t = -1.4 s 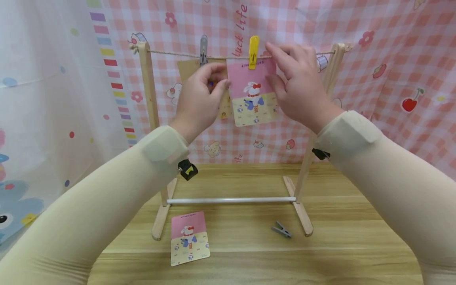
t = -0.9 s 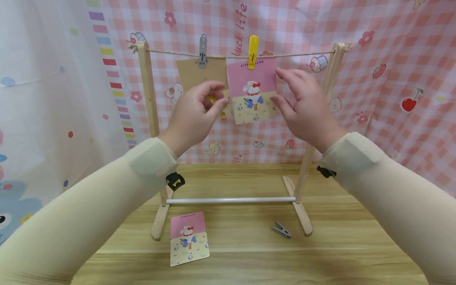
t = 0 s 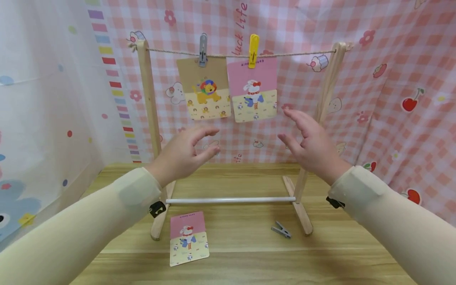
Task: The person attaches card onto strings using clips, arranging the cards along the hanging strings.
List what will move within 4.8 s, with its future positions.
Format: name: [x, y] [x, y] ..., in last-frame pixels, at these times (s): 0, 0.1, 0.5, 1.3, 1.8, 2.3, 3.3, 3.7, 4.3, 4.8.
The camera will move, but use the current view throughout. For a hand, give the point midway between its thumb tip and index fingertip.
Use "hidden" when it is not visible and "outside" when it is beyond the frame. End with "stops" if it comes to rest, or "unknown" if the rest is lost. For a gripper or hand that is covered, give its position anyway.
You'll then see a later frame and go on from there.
left hand: [219, 140] [218, 143] [216, 154] [205, 184] [198, 209] [192, 218] [189, 226] [190, 225] [190, 224] [194, 219]
right hand: [277, 124] [277, 127] [276, 144] [273, 180] [270, 208] [270, 214] [271, 227] stops

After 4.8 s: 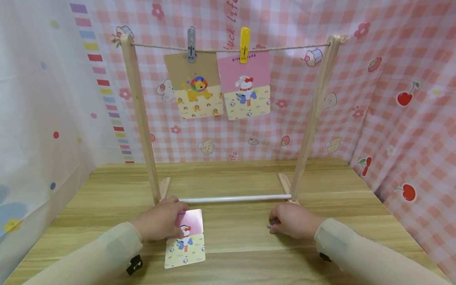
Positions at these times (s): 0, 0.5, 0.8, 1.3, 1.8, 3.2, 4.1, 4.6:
pink and yellow rabbit card: [185, 237] [188, 235] [190, 233] [195, 231] [202, 222] [212, 199] [222, 178] [231, 166]
gray clothespin: [273, 224] [273, 222] [273, 217] [274, 213] [274, 205] [276, 193] [278, 177] [282, 162]
left hand: [188, 220] [191, 214] [194, 210] [195, 203] [199, 198] [207, 186] [211, 169] [218, 159]
right hand: [268, 226] [268, 224] [266, 218] [265, 213] [268, 206] [274, 192] [277, 178] [282, 163]

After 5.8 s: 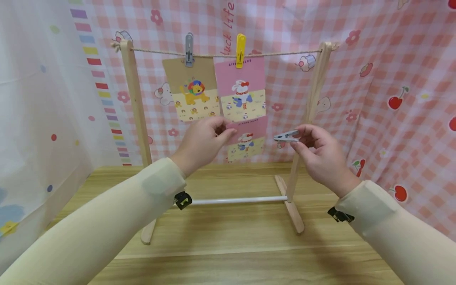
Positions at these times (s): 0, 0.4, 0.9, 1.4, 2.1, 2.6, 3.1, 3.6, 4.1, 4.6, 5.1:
pink and yellow rabbit card: [247, 139] [251, 131] [256, 124] [263, 116] [269, 105] [274, 98] [280, 90] stops
gray clothespin: [287, 137] [290, 129] [294, 121] [300, 112] [308, 87] [312, 53] [308, 45] [304, 49] [301, 49] [297, 53] [297, 58]
left hand: [234, 134] [238, 126] [243, 118] [249, 111] [258, 98] [263, 88] [267, 81] stops
right hand: [288, 138] [291, 131] [296, 123] [301, 114] [309, 89] [313, 57] [307, 47] [305, 49] [302, 48] [297, 55] [297, 59]

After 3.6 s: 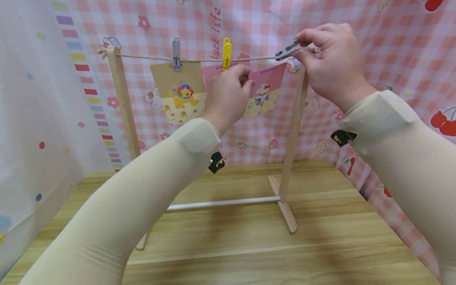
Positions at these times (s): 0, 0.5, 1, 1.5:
gray clothespin: [289, 51] [285, 52] [282, 56] [282, 60]
right hand: [289, 52] [287, 51] [282, 57] [282, 62]

